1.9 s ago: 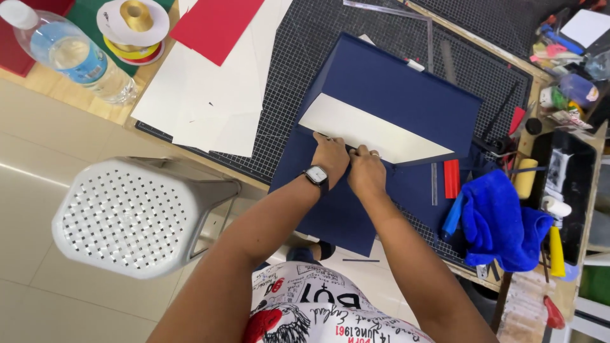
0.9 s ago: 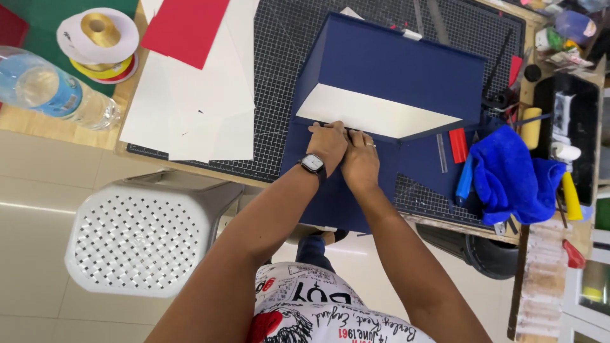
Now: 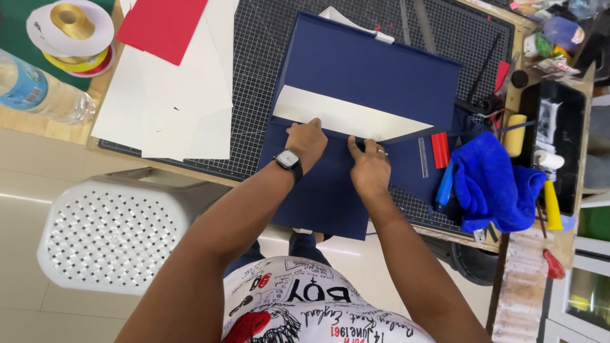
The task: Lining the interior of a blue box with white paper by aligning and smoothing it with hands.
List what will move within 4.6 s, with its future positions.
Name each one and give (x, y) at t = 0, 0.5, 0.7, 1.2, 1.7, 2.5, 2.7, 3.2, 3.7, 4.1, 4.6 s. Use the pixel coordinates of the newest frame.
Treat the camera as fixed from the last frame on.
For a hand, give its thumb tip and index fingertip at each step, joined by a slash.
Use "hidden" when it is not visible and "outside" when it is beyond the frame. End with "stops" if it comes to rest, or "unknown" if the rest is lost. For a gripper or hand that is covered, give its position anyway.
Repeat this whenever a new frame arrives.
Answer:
left hand: (305, 141)/(310, 141) (305, 141)/(310, 143) (305, 137)/(310, 139) (306, 147)/(309, 145) (306, 141)/(310, 138) (309, 143)/(314, 142) (310, 141)/(314, 141) (310, 140)/(314, 147) (321, 131)/(323, 139) (321, 134)/(321, 136) (309, 146)/(313, 144)
right hand: (362, 158)/(350, 141) (361, 159)/(350, 141) (363, 160)/(351, 139) (363, 157)/(358, 141) (368, 157)/(356, 142) (265, 225)/(240, 189) (205, 304)/(181, 268) (172, 280)/(162, 245) (275, 224)/(272, 195) (356, 158)/(353, 142) (363, 158)/(356, 140)

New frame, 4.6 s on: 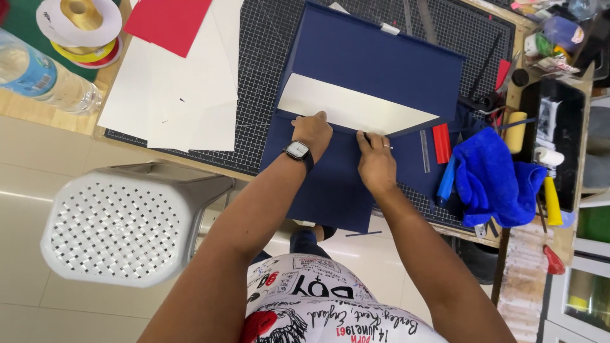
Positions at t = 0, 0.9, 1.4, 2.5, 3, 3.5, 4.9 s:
left hand: (312, 138)/(316, 136) (308, 143)/(312, 135) (338, 140)/(336, 135) (311, 143)/(295, 115) (294, 144)/(291, 121) (304, 136)/(299, 117) (302, 117)/(292, 116)

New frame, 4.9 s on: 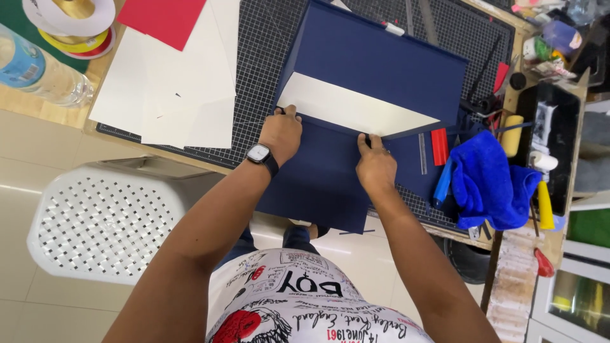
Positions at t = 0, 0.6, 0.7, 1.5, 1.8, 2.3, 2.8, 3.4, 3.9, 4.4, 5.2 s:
left hand: (301, 118)/(291, 117) (298, 109)/(293, 100) (307, 102)/(301, 94) (303, 109)/(302, 109) (302, 108)/(302, 109) (309, 96)/(299, 87) (311, 101)/(298, 89) (310, 113)/(303, 106) (302, 115)/(300, 110) (304, 111)/(302, 109) (299, 114)/(298, 110)
right hand: (368, 156)/(360, 138) (370, 150)/(359, 139) (370, 151)/(359, 139) (360, 120)/(368, 112) (356, 121)/(367, 110) (356, 122)/(369, 106) (354, 121)/(367, 106) (352, 120)/(367, 102) (353, 123)/(368, 103) (350, 129)/(366, 111) (354, 131)/(369, 109)

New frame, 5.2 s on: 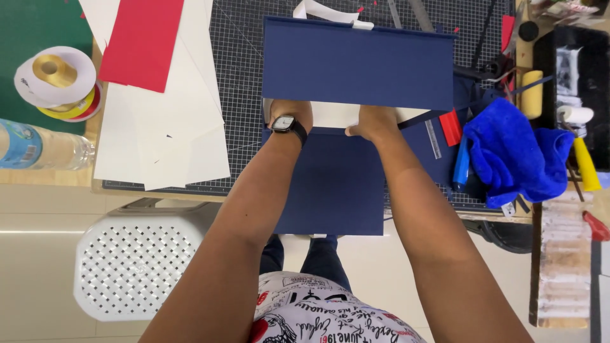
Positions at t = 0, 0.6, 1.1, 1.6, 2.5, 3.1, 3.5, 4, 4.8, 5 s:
right hand: (351, 130)/(363, 103) (349, 127)/(361, 103) (345, 125)/(359, 103) (349, 129)/(363, 103) (349, 129)/(363, 105) (347, 131)/(362, 115) (348, 131)/(361, 108) (351, 128)/(362, 102) stops

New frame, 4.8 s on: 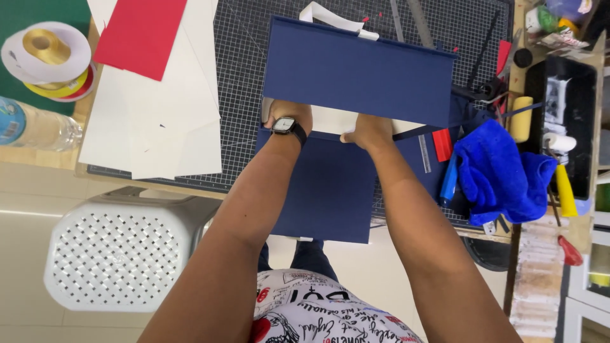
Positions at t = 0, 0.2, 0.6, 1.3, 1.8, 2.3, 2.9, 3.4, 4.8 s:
navy blue box with white lining: (350, 111) (350, 112) (351, 112) (358, 111) (357, 109) (358, 110) (358, 110) (358, 113) (362, 105)
left hand: (296, 129)/(293, 126) (293, 130)/(293, 126) (296, 127)/(295, 126) (306, 125)/(291, 125) (300, 132)/(294, 128) (295, 134)/(293, 127) (292, 130)/(292, 124) (296, 122)/(294, 118) (299, 125)/(304, 119)

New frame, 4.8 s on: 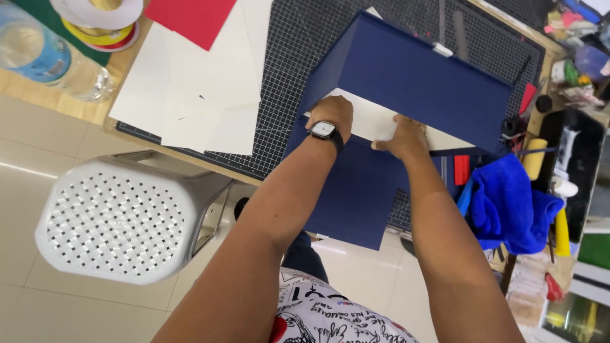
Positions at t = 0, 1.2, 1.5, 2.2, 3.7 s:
navy blue box with white lining: (398, 118) (383, 112) (391, 109) (395, 104) (393, 104)
left hand: (332, 126)/(336, 121) (320, 124)/(318, 110) (317, 142)/(317, 125) (319, 144)/(317, 127) (319, 146)/(329, 128)
right hand: (376, 145)/(396, 119) (373, 165)/(384, 154) (377, 167)/(388, 154) (378, 165)/(391, 151) (372, 162)/(362, 142)

